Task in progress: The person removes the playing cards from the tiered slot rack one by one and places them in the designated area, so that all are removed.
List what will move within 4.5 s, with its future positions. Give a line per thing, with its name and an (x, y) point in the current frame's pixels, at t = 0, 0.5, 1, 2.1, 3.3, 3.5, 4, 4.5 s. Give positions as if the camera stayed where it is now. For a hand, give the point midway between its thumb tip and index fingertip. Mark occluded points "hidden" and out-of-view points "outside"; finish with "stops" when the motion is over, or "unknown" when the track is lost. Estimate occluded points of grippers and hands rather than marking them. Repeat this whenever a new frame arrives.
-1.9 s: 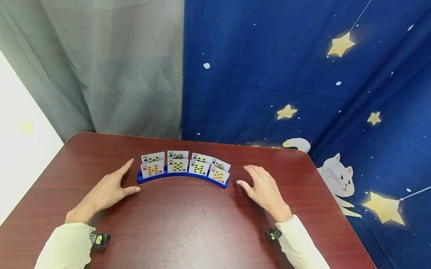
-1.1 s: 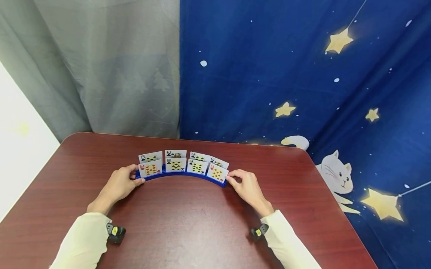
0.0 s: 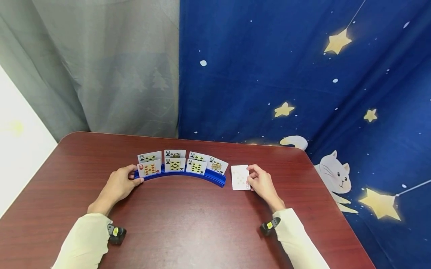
black face playing card: (217, 166) (217, 166) (217, 166) (249, 167) (256, 176) stops
right hand: (244, 175) (239, 177) (230, 171) (254, 165) (262, 175) (257, 171) (218, 169) (203, 168)

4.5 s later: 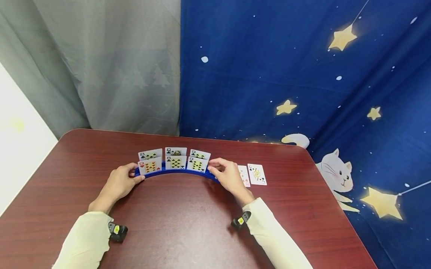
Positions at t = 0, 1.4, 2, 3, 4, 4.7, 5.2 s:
spades number playing card: (197, 164) (228, 166) (257, 166) (273, 175) stops
clubs number playing card: (200, 155) (200, 155) (200, 155) (200, 155) (200, 155) (199, 157) (218, 157)
right hand: (204, 166) (233, 162) (262, 162) (278, 172) (233, 161) (204, 160) (223, 156)

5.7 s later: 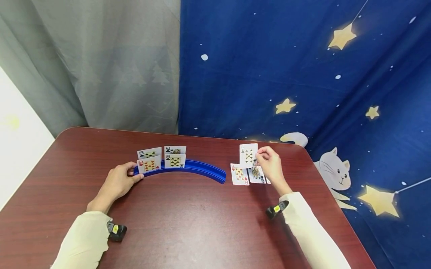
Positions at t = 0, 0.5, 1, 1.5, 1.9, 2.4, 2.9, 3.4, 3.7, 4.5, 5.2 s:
clubs number playing card: (249, 155) (275, 165) (288, 174) stops
ten of spades playing card: (175, 161) (175, 161) (175, 161) (175, 161) (175, 161) (175, 161) (175, 161) (179, 161) (193, 162) (235, 190) (244, 198)
right hand: (253, 155) (275, 163) (287, 172) (282, 171) (247, 159) (201, 162) (181, 160) (183, 158) (197, 159) (238, 182) (248, 192)

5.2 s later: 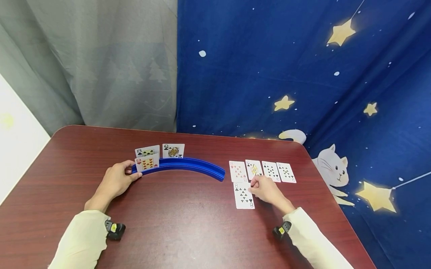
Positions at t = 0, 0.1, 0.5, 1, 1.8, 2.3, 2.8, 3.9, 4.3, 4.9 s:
queen of clubs playing card: (173, 151) (173, 151) (173, 151) (173, 151) (177, 151) (209, 160) (245, 176) (261, 193) stops
right hand: (247, 189) (247, 188) (232, 172) (196, 156) (181, 151) (212, 157) (246, 171) (262, 188) (232, 171) (169, 162)

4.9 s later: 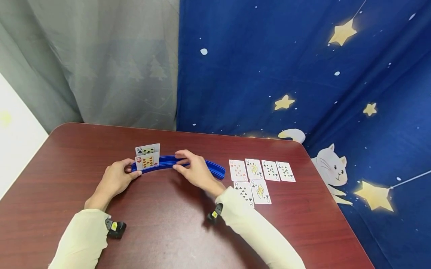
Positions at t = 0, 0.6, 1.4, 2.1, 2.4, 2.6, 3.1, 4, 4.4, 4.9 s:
ten of hearts playing card: (147, 161) (148, 161) (172, 157) (241, 172) (262, 177) (273, 186) (276, 191) stops
right hand: (170, 160) (156, 160) (178, 158) (244, 167) (264, 173) (275, 180) (277, 186) (202, 156) (171, 152) (156, 154)

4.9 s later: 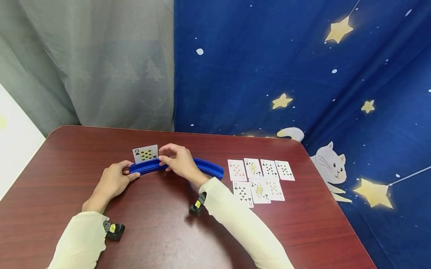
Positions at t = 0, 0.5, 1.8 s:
ten of clubs playing card: (145, 154) (148, 154) (269, 180)
right hand: (154, 155) (151, 153) (267, 172)

